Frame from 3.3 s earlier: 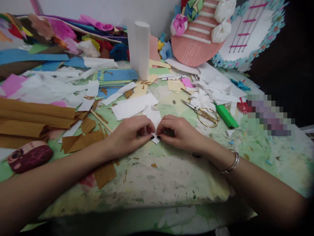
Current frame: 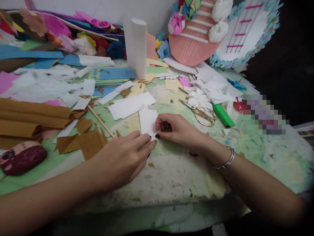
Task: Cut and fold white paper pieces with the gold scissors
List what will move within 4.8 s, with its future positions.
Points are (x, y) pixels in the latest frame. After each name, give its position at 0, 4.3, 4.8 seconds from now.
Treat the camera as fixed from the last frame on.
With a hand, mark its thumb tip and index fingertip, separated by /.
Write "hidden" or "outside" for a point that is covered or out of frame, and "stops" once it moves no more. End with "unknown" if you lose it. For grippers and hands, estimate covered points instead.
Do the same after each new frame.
left hand: (148, 155)/(155, 146) (147, 133)/(149, 135) (149, 130)/(148, 134)

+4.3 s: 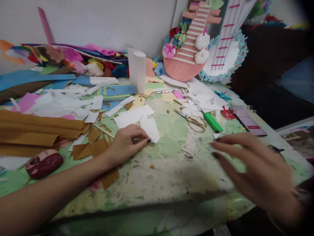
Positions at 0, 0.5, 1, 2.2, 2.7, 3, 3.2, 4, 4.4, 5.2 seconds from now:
left hand: (148, 139)/(150, 141) (149, 137)/(149, 140) (150, 135)/(149, 131) (138, 128)/(137, 119) (135, 126)/(141, 118) (138, 130)/(140, 125) (137, 129)/(135, 129) (141, 133)/(143, 134) (140, 132)/(142, 135) (138, 132)/(139, 134)

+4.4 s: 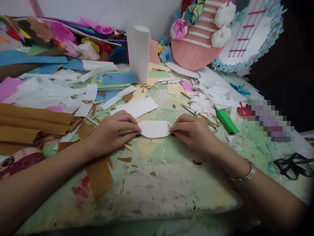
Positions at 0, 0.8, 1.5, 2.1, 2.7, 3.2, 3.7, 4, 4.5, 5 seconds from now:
left hand: (139, 132)/(142, 134) (137, 131)/(138, 133) (140, 132)/(138, 133) (138, 131)/(141, 130) (139, 130)/(143, 133) (141, 147)/(146, 140) (142, 147)/(155, 134) (141, 146)/(151, 134) (141, 147)/(145, 134) (142, 146)/(141, 134)
right hand: (175, 131)/(170, 133) (176, 134)/(172, 134) (173, 133)/(174, 135) (175, 133)/(170, 132) (175, 133)/(165, 134) (170, 143)/(166, 142) (168, 145)/(160, 133) (168, 145)/(162, 135) (171, 144)/(168, 140) (175, 140)/(171, 141)

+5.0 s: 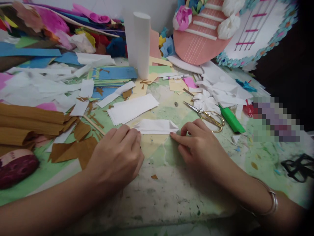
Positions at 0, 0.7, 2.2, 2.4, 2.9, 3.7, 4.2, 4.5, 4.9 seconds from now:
white paper strip: (156, 127) (157, 127) (156, 122) (153, 121) (154, 128) stops
left hand: (142, 147)/(141, 134) (140, 143)/(136, 145) (152, 155)/(136, 155) (148, 145)/(137, 144) (130, 129)/(132, 132) (135, 133)/(138, 132) (135, 132)/(139, 132) (136, 134)/(138, 134) (137, 131)/(137, 133)
right hand: (178, 141)/(173, 141) (181, 137)/(178, 145) (153, 105)/(150, 99) (166, 111)/(167, 106) (174, 130)/(171, 129) (176, 134)/(172, 133) (177, 135)/(174, 135) stops

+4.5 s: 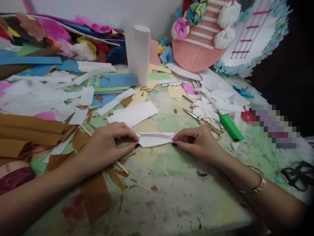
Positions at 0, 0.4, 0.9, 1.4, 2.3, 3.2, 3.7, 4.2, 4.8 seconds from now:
left hand: (136, 143)/(137, 143) (137, 140)/(137, 142) (137, 141)/(135, 142) (136, 141)/(134, 143) (138, 140)/(139, 141) (139, 153)/(145, 145) (140, 154)/(145, 146) (142, 156)/(146, 150) (142, 155)/(154, 144)
right hand: (176, 143)/(173, 143) (176, 142)/(174, 143) (176, 143)/(174, 144) (176, 143)/(174, 144) (176, 142)/(170, 142) (177, 146)/(173, 147) (174, 152)/(169, 146) (172, 156)/(163, 142) (174, 155)/(169, 152)

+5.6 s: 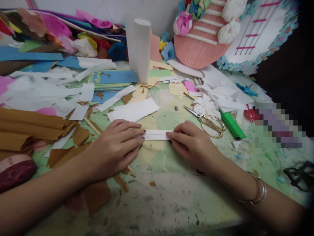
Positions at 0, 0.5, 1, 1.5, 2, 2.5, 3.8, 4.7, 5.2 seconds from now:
left hand: (138, 145)/(146, 143) (137, 144)/(146, 140) (141, 139)/(145, 138) (141, 130)/(139, 131) (142, 132)/(140, 131) (140, 132)/(142, 131) (140, 133)/(142, 132) (140, 131)/(140, 131) (144, 134)/(151, 136)
right hand: (174, 139)/(167, 133) (175, 139)/(167, 138) (177, 133)/(169, 133) (176, 132)/(172, 132) (176, 134)/(171, 131) (174, 136)/(171, 131) (173, 133)/(166, 135) stops

